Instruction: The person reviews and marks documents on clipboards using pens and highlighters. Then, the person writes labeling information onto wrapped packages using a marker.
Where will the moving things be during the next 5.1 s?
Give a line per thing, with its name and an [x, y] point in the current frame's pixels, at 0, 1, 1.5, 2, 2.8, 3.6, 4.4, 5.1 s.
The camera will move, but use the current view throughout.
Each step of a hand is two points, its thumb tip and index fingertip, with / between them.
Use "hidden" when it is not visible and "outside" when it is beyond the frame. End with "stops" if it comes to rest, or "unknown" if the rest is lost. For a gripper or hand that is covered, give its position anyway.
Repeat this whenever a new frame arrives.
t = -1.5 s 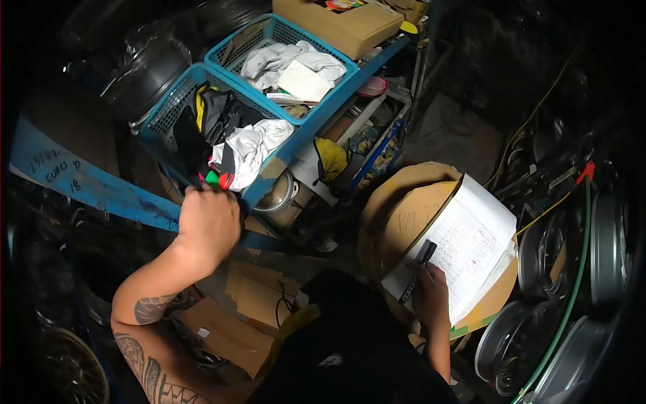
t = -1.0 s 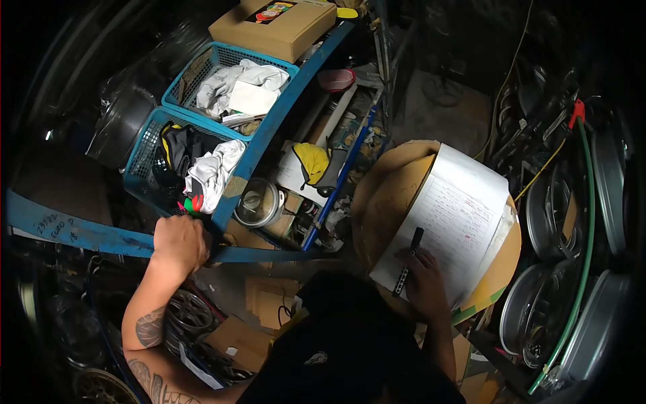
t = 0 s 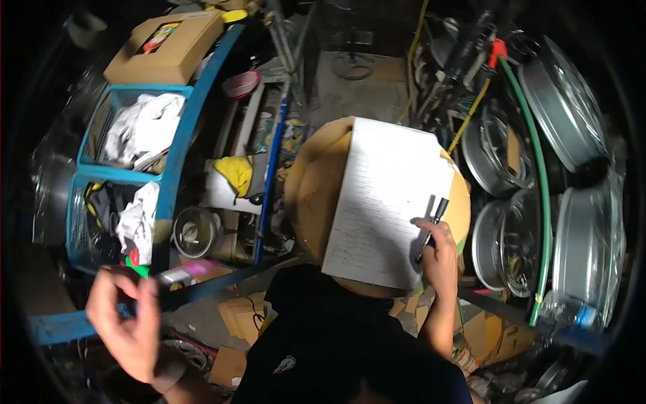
black marker: [431, 228] [469, 223] [469, 223] [469, 223] [469, 223] [469, 223] [469, 223] [462, 226]
pink pen: [177, 275] [424, 267] [447, 230] [432, 233] [435, 236] [437, 237] [448, 239] [454, 255]
left hand: [144, 279]/[131, 298] [405, 274]/[409, 264] [394, 243]/[404, 223] [394, 241]/[404, 223] [394, 242]/[403, 225] [394, 242]/[403, 224] [393, 241]/[403, 224] [357, 141]/[343, 119]
right hand: [431, 250]/[423, 227] [452, 267]/[442, 241] [430, 222]/[436, 217] [417, 225]/[422, 222] [421, 226]/[424, 225] [423, 225]/[428, 226] [436, 225]/[436, 226] [454, 241]/[460, 233]

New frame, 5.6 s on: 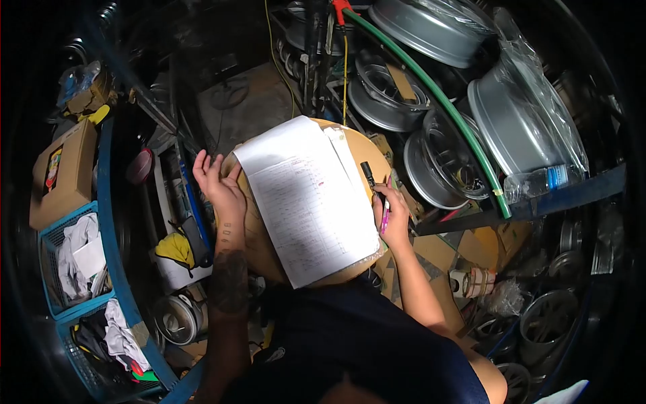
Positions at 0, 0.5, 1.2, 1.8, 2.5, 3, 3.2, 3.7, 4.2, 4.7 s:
black marker: [371, 182] [370, 176] [367, 177] [365, 179] [375, 175] [382, 212] [384, 227] [385, 207] [390, 204] [398, 200]
pink pen: [386, 209] [386, 208] [384, 209] [374, 200] [397, 194] [440, 230] [390, 259] [381, 231] [379, 227] [399, 224]
clipboard with white handwritten sheets: [309, 204] [313, 208] [311, 212] [299, 214] [249, 241] [278, 225] [281, 165] stops
brown clipboard with highlighted sheets: [344, 159] [344, 159] [344, 159] [339, 160] [330, 198] [357, 174] [305, 201] [305, 205] [276, 195] [297, 213]
left hand: [214, 161]/[202, 150] [266, 214]/[271, 211] [268, 216]/[255, 199] [247, 205]/[247, 193] [200, 234]/[201, 223] [253, 215]/[249, 211] [213, 206]/[217, 203] [237, 217]/[239, 202] [195, 220]/[197, 205] [233, 214]/[219, 206]
right hand: [379, 198]/[379, 189] [379, 197]/[379, 187] [377, 199]/[376, 188] [358, 196]/[375, 190] [370, 189]/[387, 191] [419, 198]/[431, 209] [377, 249]/[387, 258] [354, 234]/[380, 226] [365, 223]/[381, 218] [392, 215]/[394, 212]

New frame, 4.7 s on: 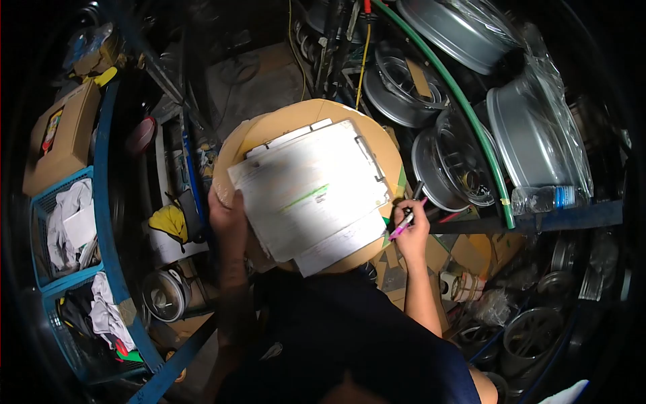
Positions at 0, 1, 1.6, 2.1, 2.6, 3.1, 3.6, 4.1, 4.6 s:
black marker: [416, 195] [307, 215] [368, 189] [396, 194] [373, 200] [347, 207] [375, 201] [405, 195] [366, 203]
pink pen: [407, 219] [318, 240] [369, 219] [388, 226] [366, 239] [345, 234] [482, 226] [387, 230] [419, 219]
brown clipboard with highlighted sheets: [305, 196] [336, 195] [329, 200] [328, 198] [329, 198] [328, 195] [333, 197] [324, 196] [335, 191]
left hand: [237, 191]/[222, 181] [281, 185]/[278, 178] [258, 184]/[264, 165] [261, 183]/[263, 163] [286, 183]/[282, 166] [286, 175]/[308, 163] [286, 184]/[279, 164] [342, 217]/[359, 200] [300, 195]/[284, 167]
right hand: [400, 209]/[403, 207] [309, 257]/[307, 228] [356, 211]/[355, 205] [381, 207]/[383, 208] [353, 233]/[358, 229] [317, 234]/[335, 223] [481, 201]/[493, 215] [362, 216]/[386, 213] [405, 199]/[414, 200]

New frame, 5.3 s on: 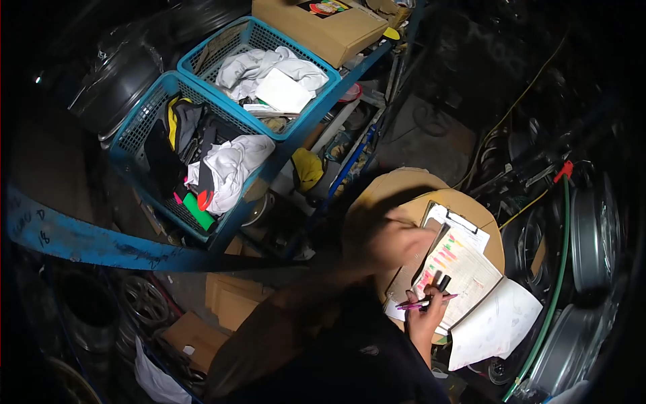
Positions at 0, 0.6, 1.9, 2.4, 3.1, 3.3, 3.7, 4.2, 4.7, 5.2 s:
black marker: [441, 286] [442, 286] [485, 352] [486, 351] [478, 349] [465, 348] [473, 351] hidden hidden hidden
pink pen: [424, 302] [428, 307] [482, 363] [485, 368] [483, 349] [470, 348] [467, 353] [465, 370] [460, 369] [480, 372]
green highlighter: [198, 211] hidden [406, 240] [406, 238] [408, 237] stops
left hand: [421, 245]/[431, 236] [226, 166]/[205, 153] [418, 292]/[432, 272] [416, 292]/[422, 283] [421, 283]/[423, 280] [423, 280]/[425, 276] stops
right hand: [411, 295]/[428, 290] [422, 295]/[427, 293] [494, 348]/[489, 349] [494, 352]/[497, 354] [490, 337]/[492, 340] [477, 335]/[483, 337] [473, 344]/[475, 344] [466, 360]/[467, 366] [465, 359]/[466, 362] [482, 362]/[494, 363]

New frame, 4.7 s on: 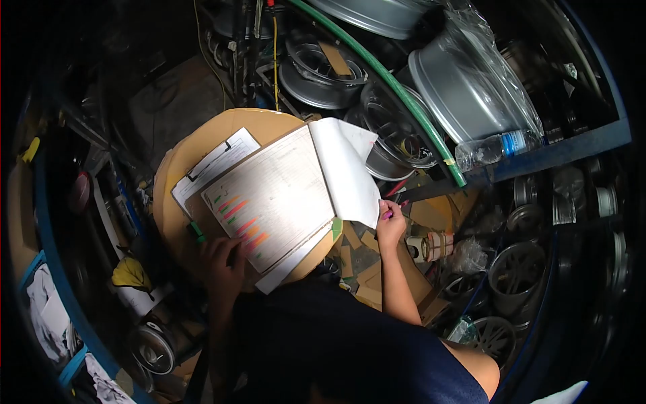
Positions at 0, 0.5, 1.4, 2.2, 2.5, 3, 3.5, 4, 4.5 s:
black marker: hidden hidden [385, 213] [408, 186] [395, 199] [399, 182] [394, 203] [395, 219] [390, 212]
pink pen: [389, 213] [403, 207] [392, 190] [415, 177] [405, 176] [405, 173] [402, 180] [401, 197] [393, 192]
right hand: [381, 204]/[385, 203] [391, 202]/[403, 185] [388, 191]/[390, 182] [396, 185]/[399, 187] [380, 184]/[386, 182] [387, 182]/[392, 184] [380, 192]/[384, 189] [382, 203]/[384, 205] [374, 201]/[378, 207]

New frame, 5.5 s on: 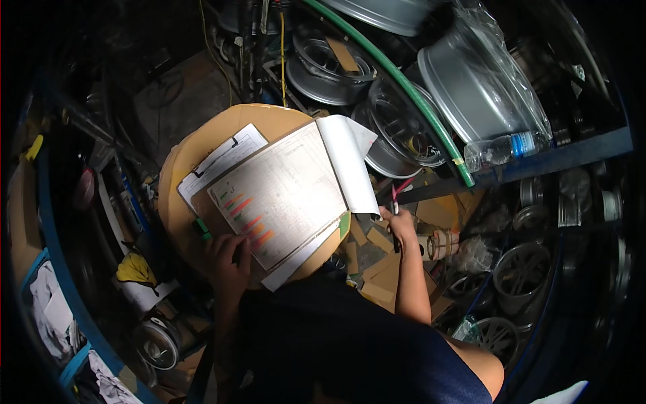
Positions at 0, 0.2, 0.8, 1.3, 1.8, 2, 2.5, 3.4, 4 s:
black marker: [395, 220] [392, 227] [400, 206] [398, 208] [427, 196] [427, 197] [414, 197] [385, 198] [349, 205]
pink pen: [395, 201] [397, 204] [404, 194] [399, 199] [436, 188] [434, 186] [444, 185] [404, 166] [359, 194]
brown clipboard with highlighted sheets: [275, 196] [274, 196] [273, 196] [274, 196] [273, 198] [272, 199] [272, 199] [261, 210] [261, 213]
green highlighter: [203, 229] [203, 230] [204, 229] [203, 229] [203, 229] [203, 230] [202, 229] [185, 226] [182, 231]
left hand: [246, 242]/[244, 239] [246, 242]/[244, 240] [246, 242]/[244, 240] [246, 242]/[244, 239] [246, 241]/[244, 240] [246, 242]/[244, 240] [246, 242]/[243, 240] [247, 230]/[228, 207] [237, 235]/[225, 220]
right hand: [380, 210]/[384, 214] [380, 211]/[383, 215] [389, 200]/[398, 213] [388, 204]/[399, 214] [416, 187]/[416, 189] [418, 185]/[420, 190] [423, 184]/[418, 195] [381, 170]/[376, 173] [334, 207]/[350, 178]

